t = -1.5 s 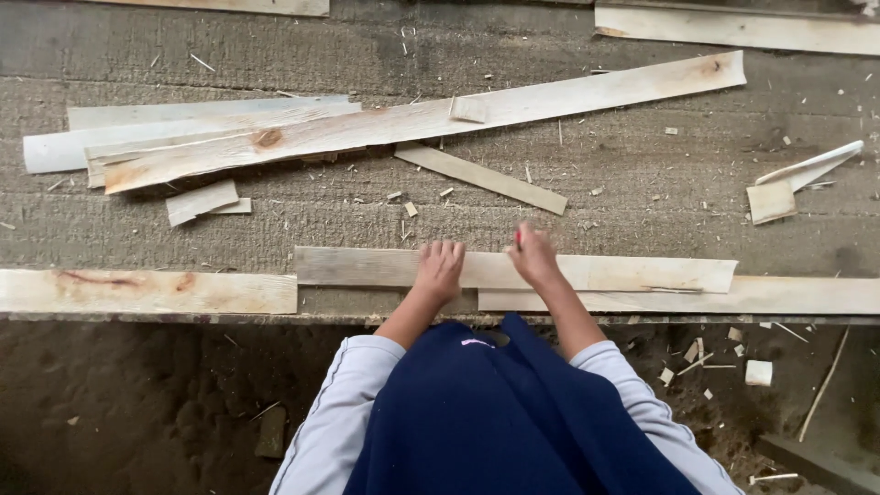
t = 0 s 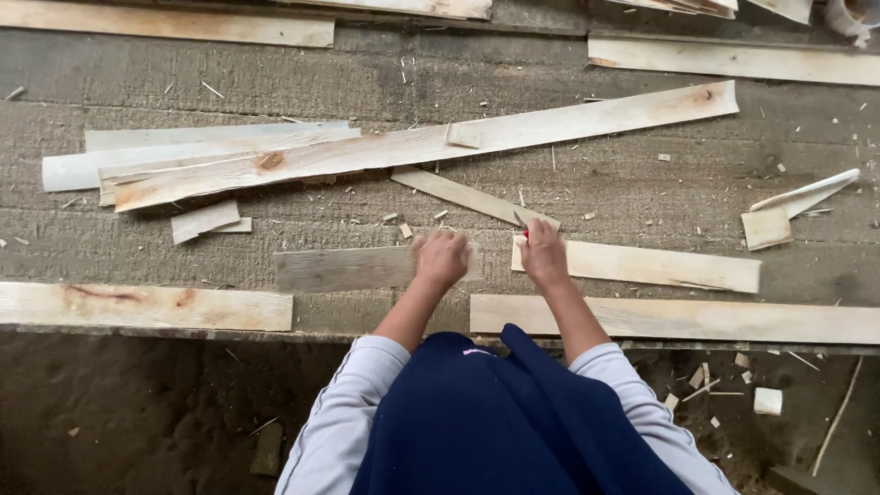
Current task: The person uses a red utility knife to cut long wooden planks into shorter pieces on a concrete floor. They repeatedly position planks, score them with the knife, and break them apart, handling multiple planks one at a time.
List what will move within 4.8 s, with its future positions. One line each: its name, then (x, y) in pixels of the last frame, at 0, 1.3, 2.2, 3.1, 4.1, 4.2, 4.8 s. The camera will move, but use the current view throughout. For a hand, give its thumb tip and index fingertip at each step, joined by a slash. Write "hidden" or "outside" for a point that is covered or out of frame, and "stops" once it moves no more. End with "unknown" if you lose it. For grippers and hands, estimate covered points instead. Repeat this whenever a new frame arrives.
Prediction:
red utility knife: (525, 234) (484, 322) (505, 288) (470, 297) (466, 303) (472, 306) (483, 316)
short pale wooden plank: (374, 267) (388, 264) (385, 272) (385, 299) (380, 310) stops
left hand: (467, 250)/(463, 250) (471, 274)/(462, 250) (458, 267)/(465, 252) (424, 305)/(432, 282) (413, 328)/(409, 291) (419, 328)/(414, 292) (417, 321)/(412, 296)
right hand: (519, 245)/(527, 236) (473, 298)/(485, 291) (494, 285)/(502, 281) (454, 298)/(460, 284) (454, 310)/(466, 309) (464, 314)/(474, 313) (487, 328)/(492, 320)

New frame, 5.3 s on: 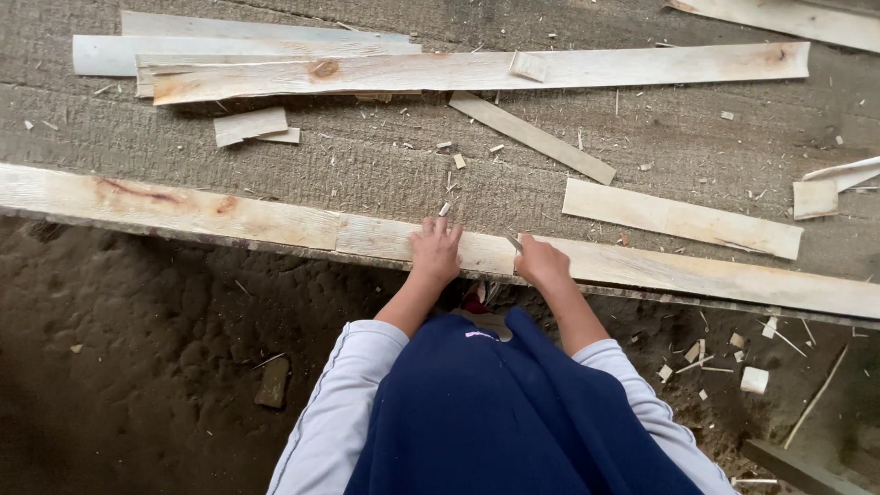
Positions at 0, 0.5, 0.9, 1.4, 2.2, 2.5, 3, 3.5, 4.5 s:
red utility knife: (518, 246) (489, 243) (491, 242) (544, 241) (613, 281) (614, 289) (615, 214) (624, 204) (594, 87)
short pale wooden plank: (421, 246) (414, 244) (415, 243) (426, 245) (438, 245) (440, 246) (384, 217) stops
medium cream wooden plank: (682, 219) (682, 219) (682, 219) (682, 219) (682, 219) (682, 219) (691, 223) (673, 215) (524, 73)
small square wood offcut: (529, 66) (529, 66) (529, 66) (529, 66) (529, 66) (529, 66) (529, 66) (529, 66) (488, 81)
long plain pale wooden plank: (701, 278) (690, 274) (686, 275) (708, 278) (728, 283) (732, 284) (761, 282) stops
left hand: (458, 258)/(454, 232) (441, 256)/(433, 229) (439, 257)/(432, 228) (483, 260)/(493, 246) (516, 268)/(517, 241) (513, 258)/(522, 245) (530, 248)/(528, 241) (576, 207)/(564, 209) (476, 69)/(474, 72)
right hand: (518, 258)/(522, 252) (481, 264)/(493, 241) (480, 265)/(492, 241) (541, 251)/(544, 245) (554, 255)/(550, 246) (559, 256)/(565, 253) (612, 230)/(615, 212) (603, 208)/(610, 182) (579, 95)/(585, 54)

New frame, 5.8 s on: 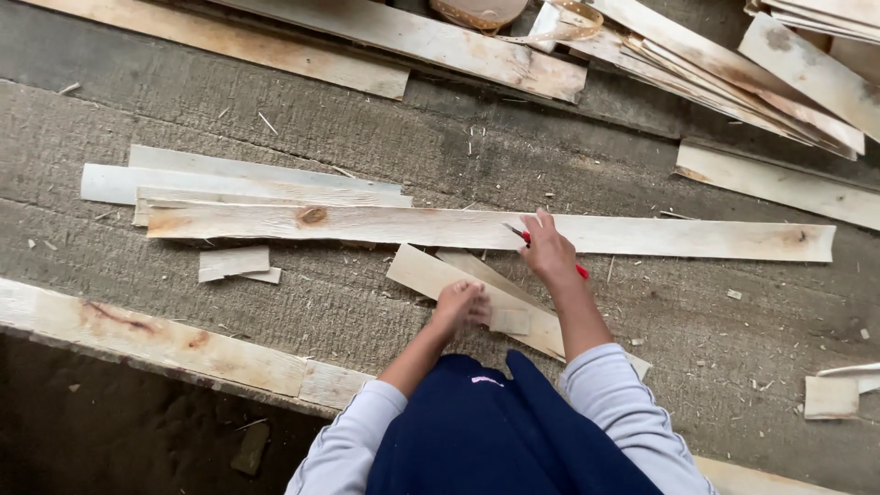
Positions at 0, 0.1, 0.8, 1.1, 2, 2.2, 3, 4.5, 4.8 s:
red utility knife: (539, 245) (537, 244) (536, 268) (545, 290) (583, 303) (574, 300) (437, 221) (582, 259) (565, 272)
long wooden plank with dark knots: (488, 230) (491, 229) (494, 285) (497, 314) (534, 332) (519, 330) (459, 300) (485, 307) (485, 307)
white wooden plank with a cracked end: (241, 186) (241, 186) (241, 186) (241, 186) (241, 186) (241, 186) (239, 185) (466, 200) (508, 186)
left hand: (480, 287)/(483, 290) (470, 273)/(473, 272) (468, 260)/(469, 261) (478, 300)/(477, 281) (481, 354)/(488, 310) (461, 347)/(474, 298) (407, 277)/(391, 237) (487, 223)/(485, 222) (521, 211)/(519, 210)
right hand: (520, 255)/(521, 222) (521, 260)/(524, 212) (533, 282)/(531, 280) (539, 307)/(536, 302) (569, 309)/(569, 309) (565, 308)/(563, 306) (413, 214)/(424, 203) (559, 264)/(574, 239) (572, 231)/(568, 240)

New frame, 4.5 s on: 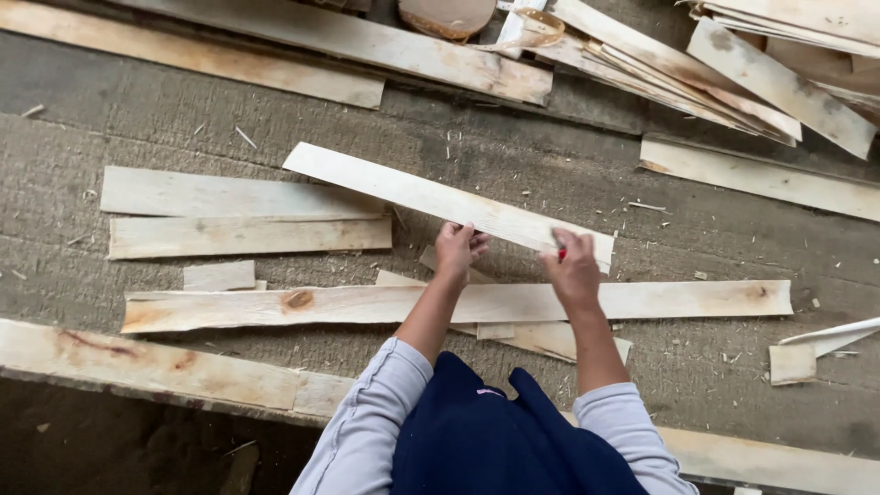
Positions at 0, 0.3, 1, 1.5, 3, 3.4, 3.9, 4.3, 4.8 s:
red utility knife: (562, 253) (547, 266) (581, 221) (575, 212) (605, 224) (616, 226) (611, 226) (646, 218) (666, 223)
white wooden plank with a cracked end: (448, 203) (486, 189) (535, 160) (523, 154) (519, 142) (519, 144) (514, 147) stops
left hand: (469, 225)/(468, 224) (502, 211)/(499, 211) (491, 202)/(487, 183) (499, 197)/(480, 160) (506, 177)/(489, 150) stops
right hand: (541, 259)/(553, 235) (551, 227)/(548, 236) (602, 188)/(604, 197) (594, 177)/(598, 188) (611, 177)/(611, 186) (612, 183)/(610, 190) (620, 193)/(624, 194) (631, 199)/(634, 195) (634, 202)/(631, 199)

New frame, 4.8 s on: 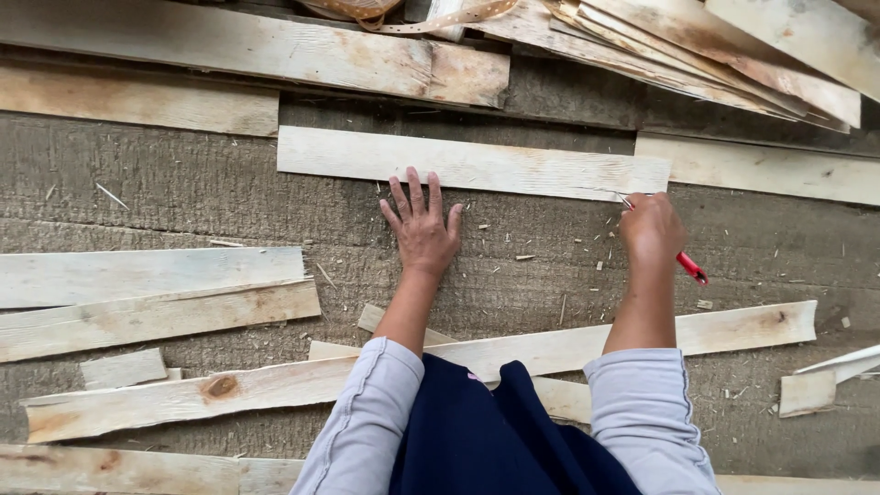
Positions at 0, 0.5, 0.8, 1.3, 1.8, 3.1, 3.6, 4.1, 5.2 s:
red utility knife: (667, 243) (623, 255) (606, 264) (641, 218) (634, 197) (633, 238) (638, 189) (639, 197) (641, 187)
left hand: (460, 207)/(435, 174) (460, 206)/(432, 174) (483, 205)/(458, 171) (608, 208)/(619, 170) (607, 202)/(614, 165) (608, 205)/(612, 167) (608, 200)/(613, 167) (603, 203)/(611, 168) (612, 201)/(612, 168)
right hand: (628, 216)/(625, 209) (640, 207)/(632, 209) (610, 239)/(604, 227) (626, 209)/(642, 211) (619, 195)/(635, 198) (622, 245)/(636, 244) (621, 195)/(639, 194) (623, 207)/(639, 206) (623, 195)/(640, 195)

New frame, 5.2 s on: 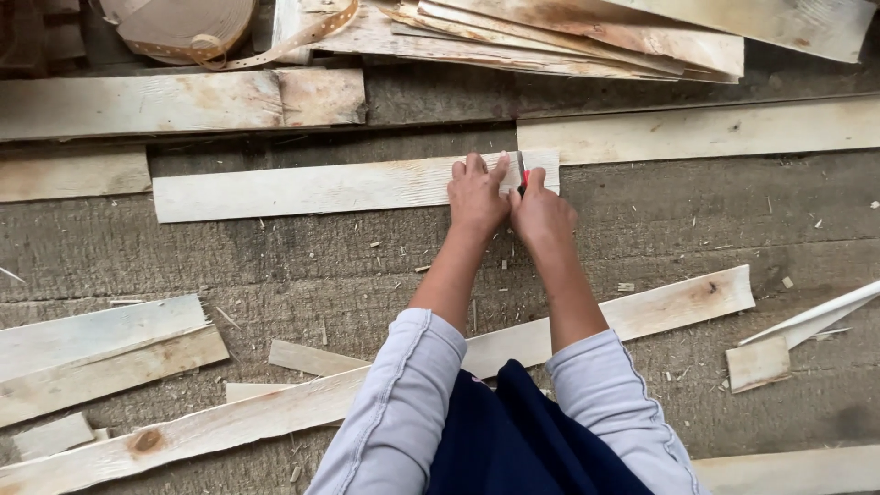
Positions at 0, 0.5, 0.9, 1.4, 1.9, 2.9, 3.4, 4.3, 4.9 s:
red utility knife: (525, 182) (528, 180) (532, 215) (532, 247) (540, 287) (424, 289) (417, 286) (430, 327) (416, 287)
white wooden plank with a cracked end: (356, 186) (357, 186) (357, 186) (360, 185) (329, 248) (272, 353) stops
left hand: (510, 198)/(506, 163) (506, 198)/(506, 163) (504, 199)/(507, 164) (507, 201)/(490, 150) (514, 248)/(547, 200) (422, 320)/(398, 272) stops
right hand: (506, 193)/(528, 189) (511, 188)/(534, 183) (514, 210)/(534, 206) (518, 255)/(540, 245) (525, 285)/(538, 278) (423, 300)/(435, 298) (415, 297)/(425, 294) (434, 349)/(443, 347) (417, 302)/(427, 299)

